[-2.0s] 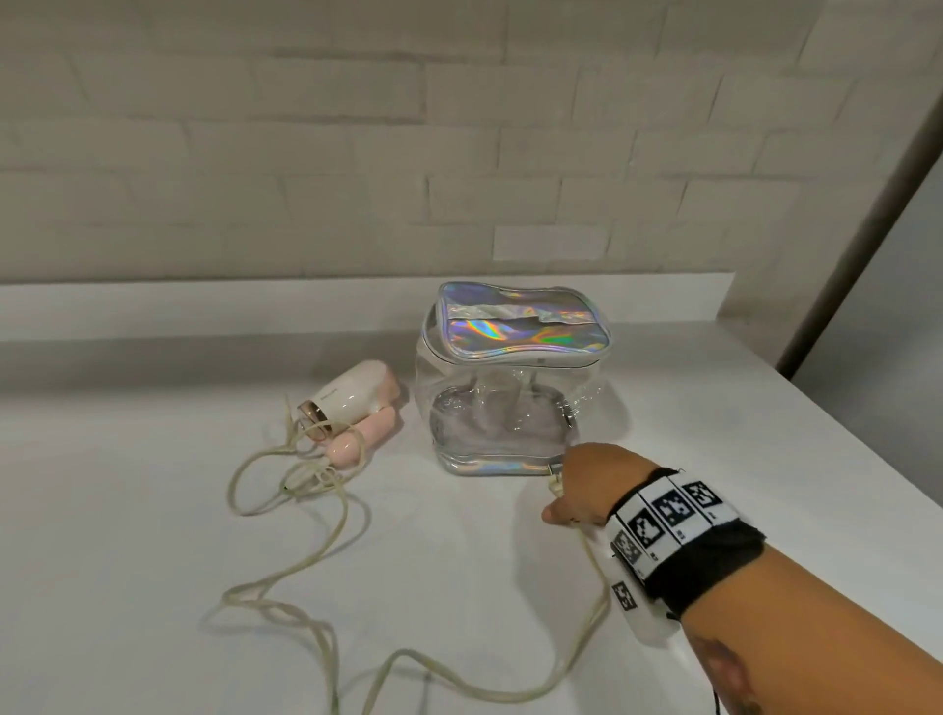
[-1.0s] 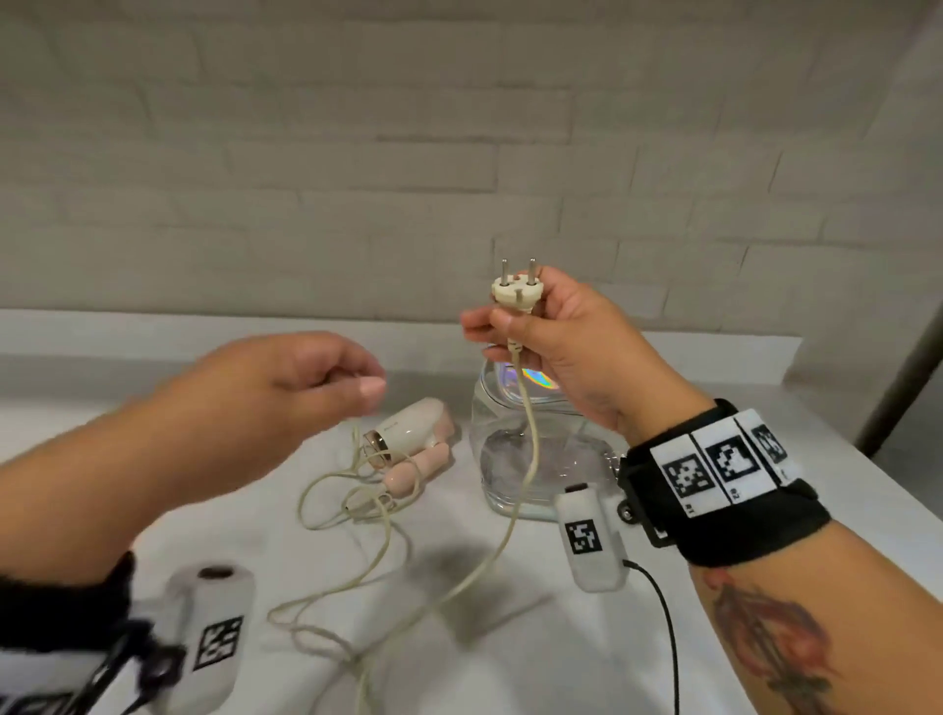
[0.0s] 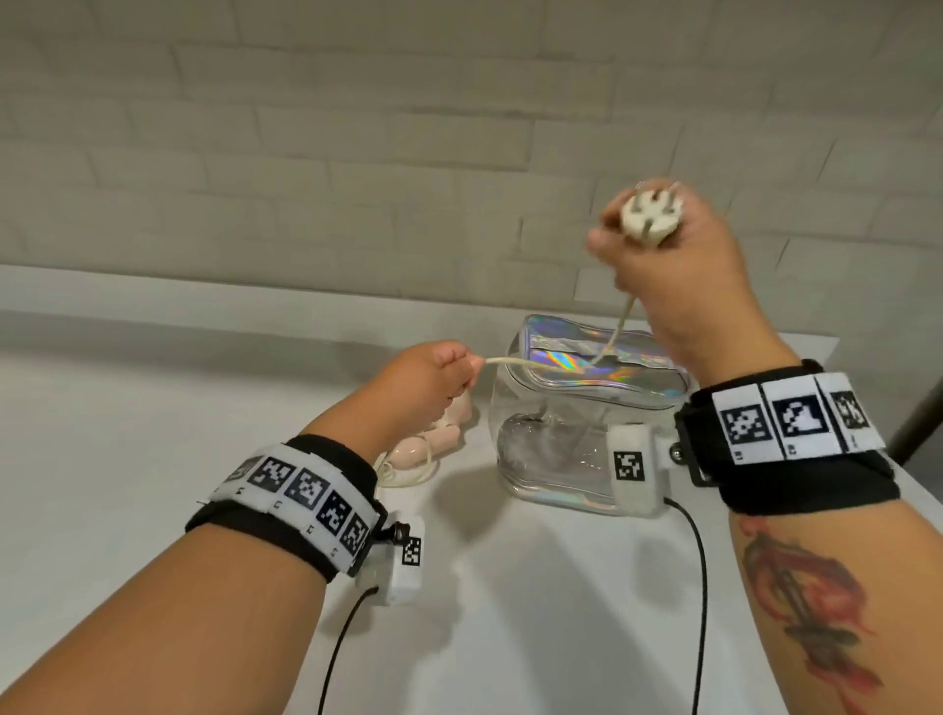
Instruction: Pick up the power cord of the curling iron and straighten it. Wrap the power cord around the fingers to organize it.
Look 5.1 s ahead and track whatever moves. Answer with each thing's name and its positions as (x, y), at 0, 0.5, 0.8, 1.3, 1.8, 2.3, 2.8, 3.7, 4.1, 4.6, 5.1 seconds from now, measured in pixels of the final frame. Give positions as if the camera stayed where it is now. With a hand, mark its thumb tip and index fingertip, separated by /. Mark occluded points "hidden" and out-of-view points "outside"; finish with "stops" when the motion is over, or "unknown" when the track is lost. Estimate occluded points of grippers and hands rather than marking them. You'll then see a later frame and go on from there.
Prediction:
left hand: (478, 360)/(471, 387) (507, 341)/(504, 371) (462, 357)/(460, 385) (471, 354)/(466, 381) (497, 356)/(480, 384) (509, 364)/(500, 386) (493, 326)/(479, 353) (478, 342)/(471, 368) (484, 326)/(480, 360) (479, 337)/(475, 376) (415, 335)/(406, 371)
right hand: (594, 235)/(619, 207) (498, 357)/(519, 373) (669, 220)/(671, 239) (593, 286)/(606, 291) (513, 526)/(524, 503) (499, 440)/(506, 451) (515, 319)/(529, 336) (589, 308)/(594, 335) (612, 339)/(593, 305) (481, 351)/(494, 343) (652, 277)/(649, 281)

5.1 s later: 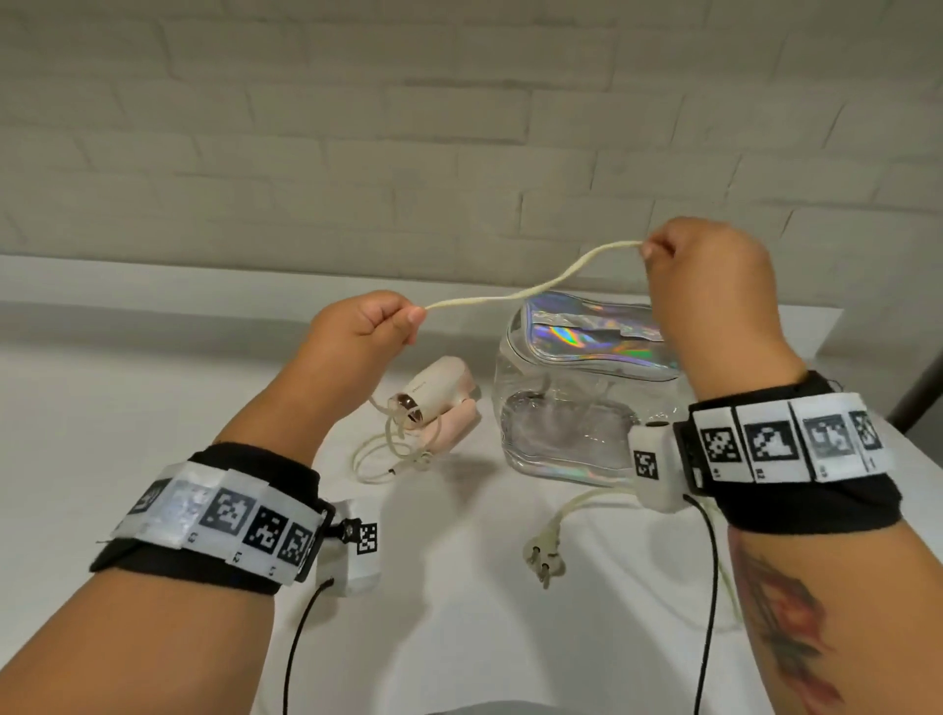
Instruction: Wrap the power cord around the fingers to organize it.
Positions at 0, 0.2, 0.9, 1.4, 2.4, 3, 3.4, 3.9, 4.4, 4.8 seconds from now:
pink and white hair dryer with power cord: (439, 405) (447, 406) (450, 404) (442, 405) (446, 408) (460, 393) (461, 406) (422, 426) (439, 448) (442, 471)
left hand: (418, 310)/(410, 346) (462, 309)/(452, 344) (470, 333)/(450, 358) (448, 321)/(438, 355) (455, 337)/(446, 370) (451, 312)/(443, 343) (459, 320)/(447, 346) (413, 306)/(410, 330) (494, 304)/(481, 339) (507, 349)/(528, 388)
right hand: (656, 245)/(653, 250) (540, 339)/(497, 268) (519, 346)/(499, 296) (542, 288)/(534, 313) (463, 338)/(481, 362) (553, 307)/(532, 238) (457, 329)/(455, 320) (580, 188)/(580, 196) (509, 353)/(493, 305) (519, 260)/(518, 293)

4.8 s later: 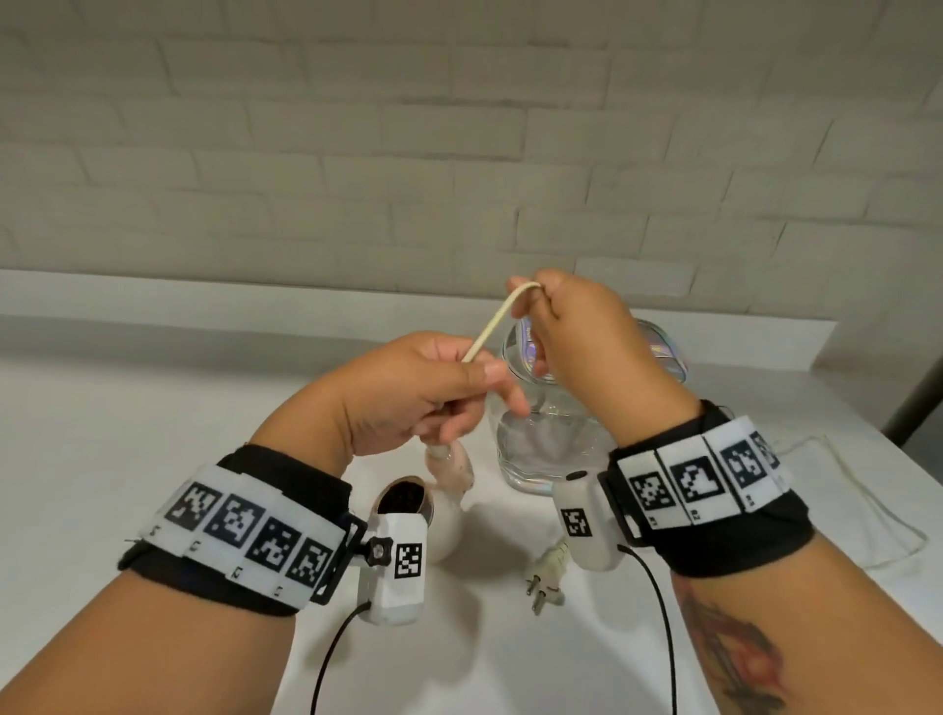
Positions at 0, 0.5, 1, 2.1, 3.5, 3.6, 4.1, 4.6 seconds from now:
pink and white hair dryer with power cord: (438, 491) (435, 482) (411, 483) (382, 463) (398, 465) (405, 476) (397, 492) (390, 447)
left hand: (503, 368)/(524, 408) (455, 313)/(440, 259) (511, 346)/(545, 360) (399, 292)/(428, 270) (405, 281)/(439, 280) (445, 284)/(501, 321) (435, 315)/(504, 356) (399, 282)/(388, 266)
right hand: (515, 279)/(514, 310) (482, 431)/(481, 427) (459, 314)/(475, 301) (482, 376)/(484, 394) (492, 347)/(483, 371) (496, 287)/(492, 307) (457, 355)/(457, 388) (468, 413)/(493, 426)

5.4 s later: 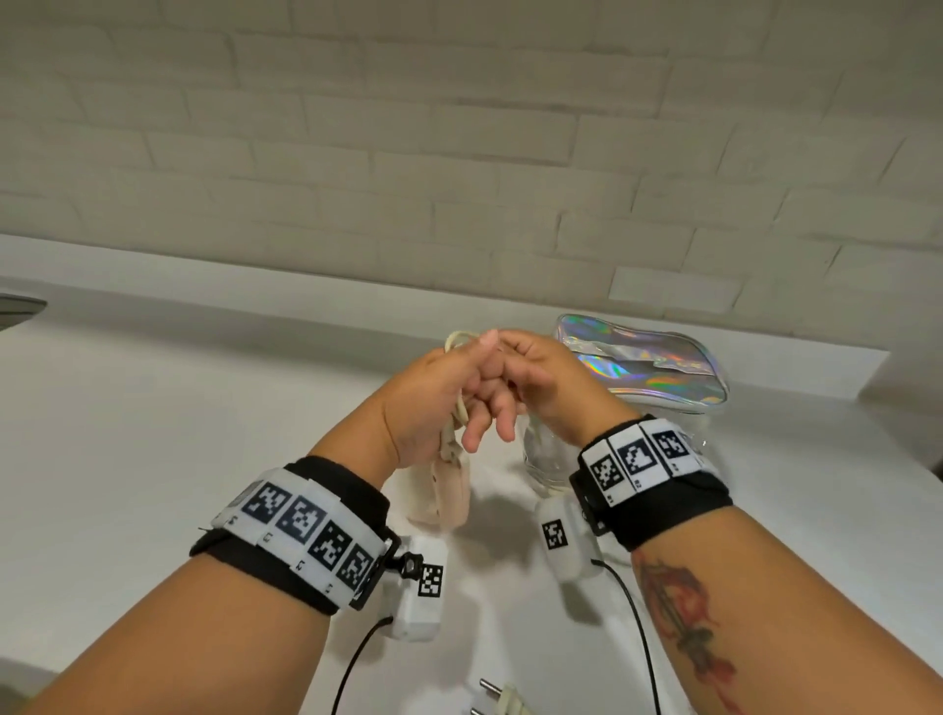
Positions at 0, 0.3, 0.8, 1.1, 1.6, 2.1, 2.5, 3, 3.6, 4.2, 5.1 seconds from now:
pink and white hair dryer with power cord: (445, 491) (443, 475) (437, 476) (444, 494) (433, 485) (415, 463) (425, 487) (427, 488) (435, 472) (429, 486) (405, 469)
left hand: (498, 335)/(550, 388) (421, 284)/(459, 281) (460, 293)/(449, 282) (517, 331)/(540, 363) (429, 292)/(492, 301) (407, 274)/(424, 269) (517, 356)/(526, 396) (458, 301)/(502, 307) (438, 294)/(472, 319) (486, 310)/(507, 401) (441, 309)/(445, 349)
right hand: (484, 343)/(469, 357) (450, 395)/(437, 411) (505, 392)/(503, 411) (491, 317)/(515, 313) (468, 357)/(451, 375) (475, 432)/(463, 438) (498, 319)/(528, 323) (459, 394)/(446, 407) (493, 378)/(484, 368) (486, 361)/(471, 300) (502, 379)/(503, 387)

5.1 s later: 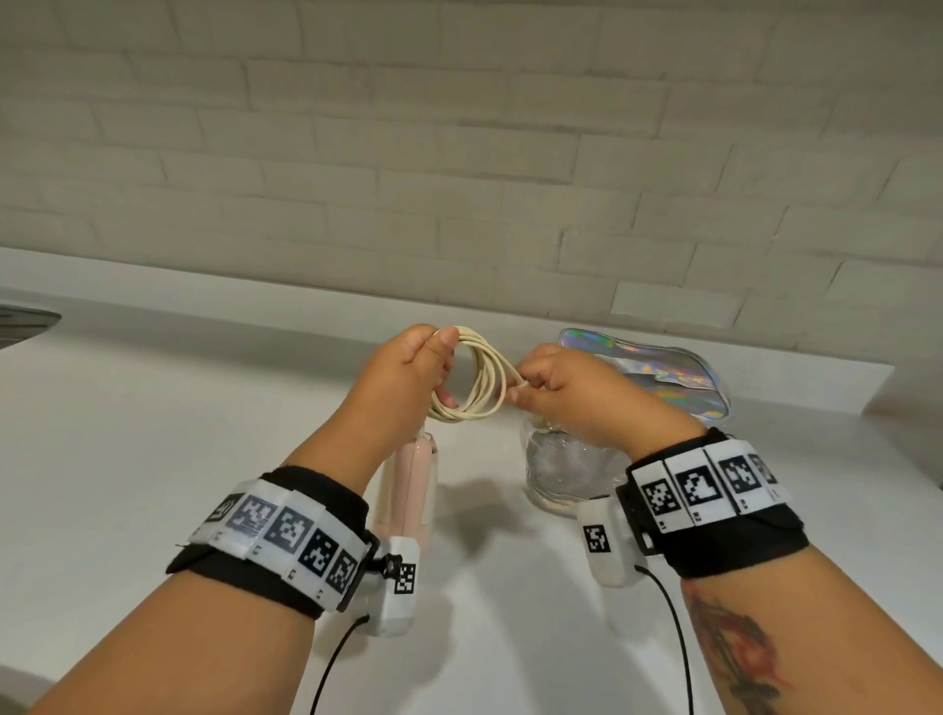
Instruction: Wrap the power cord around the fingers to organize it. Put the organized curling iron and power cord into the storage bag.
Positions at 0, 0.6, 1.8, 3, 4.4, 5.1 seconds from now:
pink and white hair dryer with power cord: (408, 484) (421, 479) (414, 474) (420, 477) (428, 475) (432, 489)
left hand: (444, 326)/(449, 365) (468, 330)/(464, 348) (475, 332)/(451, 329) (477, 334)/(458, 338) (444, 317)/(452, 337) (465, 354)/(454, 365)
right hand: (504, 394)/(506, 402) (484, 346)/(472, 352) (498, 346)/(487, 358) (493, 336)/(484, 350) (428, 386)/(422, 343) (548, 234)/(523, 217)

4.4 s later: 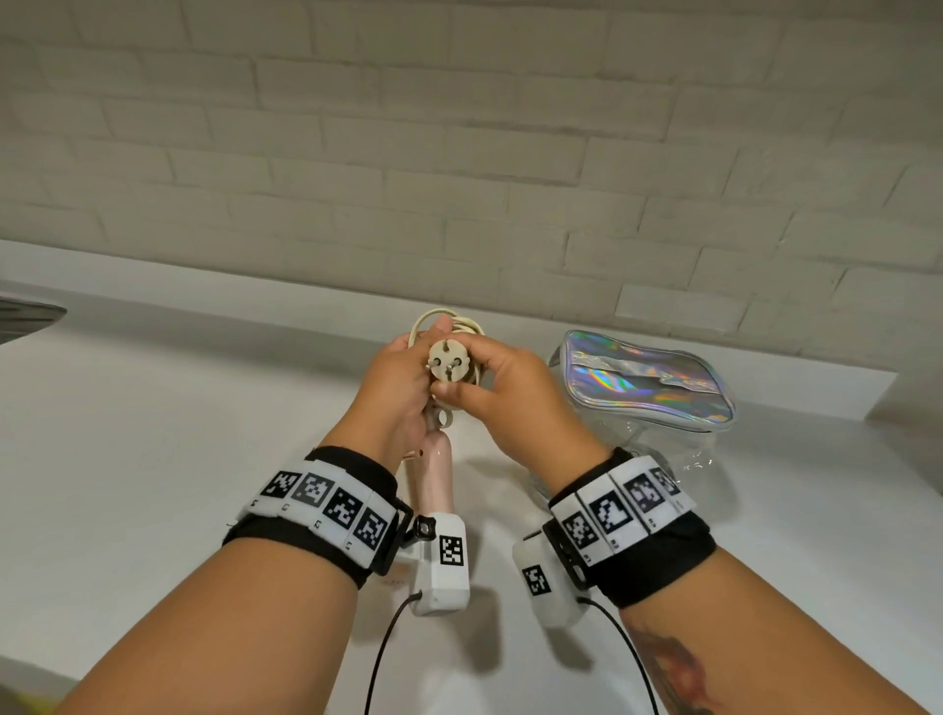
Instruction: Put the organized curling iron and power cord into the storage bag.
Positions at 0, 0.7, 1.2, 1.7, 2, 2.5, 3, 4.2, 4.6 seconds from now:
pink and white hair dryer with power cord: (433, 473) (437, 487) (428, 488) (432, 492) (437, 494) (431, 496) (432, 490) (496, 439) (556, 363)
clear storage bag with holographic lid: (634, 422) (634, 422) (634, 422) (634, 422) (634, 422) (634, 422) (634, 422) (634, 422) (614, 448)
left hand: (452, 316)/(459, 336) (472, 354)/(461, 364) (445, 346)/(443, 353) (458, 346)/(459, 359) (462, 337)/(461, 351) (472, 348)/(483, 380) (419, 327)/(423, 351) (487, 291)/(485, 280) (464, 209)/(463, 217)
right hand: (434, 385)/(430, 342) (557, 236)/(532, 219) (481, 381)/(471, 377) (476, 403)/(455, 393) (461, 380)/(453, 378) (464, 389)/(451, 352) (469, 414)/(452, 387) (586, 421)/(633, 315) (618, 318)/(619, 350)

